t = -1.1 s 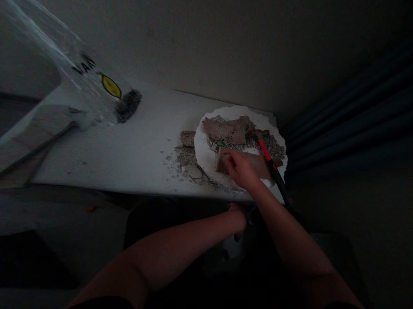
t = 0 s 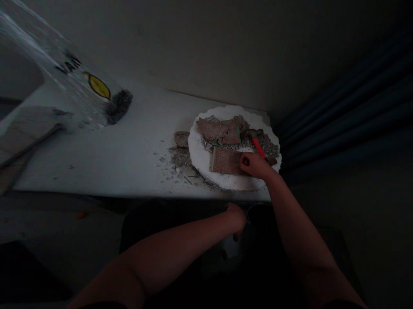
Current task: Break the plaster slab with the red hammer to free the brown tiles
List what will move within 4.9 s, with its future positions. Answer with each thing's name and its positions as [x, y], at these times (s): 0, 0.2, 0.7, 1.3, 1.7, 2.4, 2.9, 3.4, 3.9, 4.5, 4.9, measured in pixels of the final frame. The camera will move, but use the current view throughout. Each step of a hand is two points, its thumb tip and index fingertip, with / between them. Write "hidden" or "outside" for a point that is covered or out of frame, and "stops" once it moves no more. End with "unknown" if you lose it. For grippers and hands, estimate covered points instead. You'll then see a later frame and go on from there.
left hand: [236, 246]/[240, 230] [235, 245]/[240, 229] [236, 245]/[240, 231] [239, 246]/[240, 229] [240, 248]/[241, 230] [240, 247]/[242, 232] [241, 167]/[239, 161] [238, 171]/[237, 162] [239, 171]/[237, 163] [239, 171]/[239, 161] [240, 170]/[241, 160]
right hand: [242, 165]/[241, 165] [242, 164]/[240, 164] [242, 163]/[241, 164] [242, 163]/[241, 164] [242, 163]/[241, 164] [241, 164]/[241, 164] [240, 164]/[240, 164] [242, 164]/[239, 163] [242, 162]/[238, 162] [247, 161]/[248, 160] [281, 161]/[276, 164]

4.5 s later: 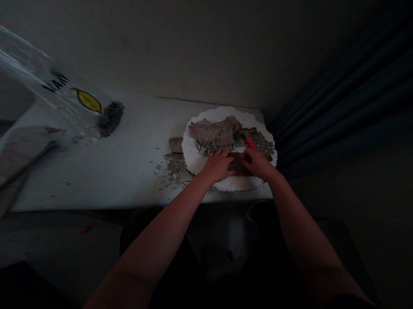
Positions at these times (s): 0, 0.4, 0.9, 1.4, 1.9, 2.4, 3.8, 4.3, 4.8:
right hand: [242, 161]/[243, 160] [270, 160]/[268, 163] [287, 165]/[280, 169] [290, 170]/[281, 168] [291, 171]/[281, 167] [292, 170]/[282, 168] [262, 167]/[256, 166] [243, 168]/[242, 164] [244, 166]/[241, 162]

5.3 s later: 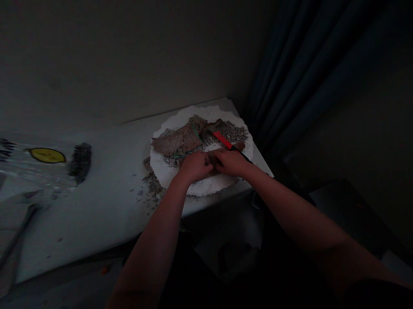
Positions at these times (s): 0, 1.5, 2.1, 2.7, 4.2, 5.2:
left hand: [209, 166]/[208, 165] [208, 166]/[208, 165] [209, 165]/[208, 166] [208, 165]/[209, 165] [208, 164]/[208, 163] [199, 151]/[200, 151]

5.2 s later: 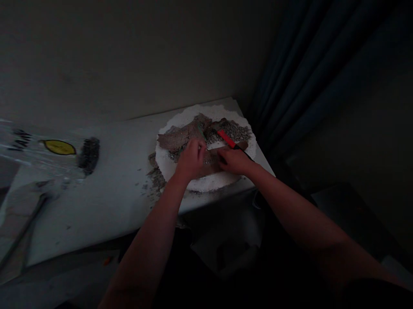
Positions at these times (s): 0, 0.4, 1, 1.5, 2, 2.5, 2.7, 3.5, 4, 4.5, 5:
small dark nail: [201, 149] [171, 195] hidden hidden hidden hidden hidden hidden hidden hidden hidden
left hand: [204, 147]/[205, 148] [173, 189]/[169, 192] [187, 164]/[186, 165] [208, 164]/[208, 163] stops

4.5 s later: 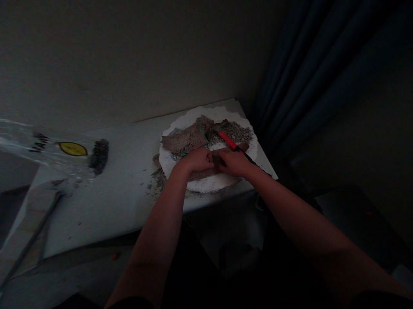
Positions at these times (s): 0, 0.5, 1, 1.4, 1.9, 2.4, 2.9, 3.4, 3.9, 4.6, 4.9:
small dark nail: hidden hidden hidden hidden hidden hidden [197, 145] [170, 191] hidden hidden hidden
left hand: [210, 166]/[210, 165] [211, 166]/[210, 165] [211, 163]/[210, 163] [210, 163]/[212, 163] [211, 163]/[211, 164] [210, 162]/[210, 161] [200, 146]/[200, 148] [171, 192]/[170, 193] [208, 164]/[207, 165] stops

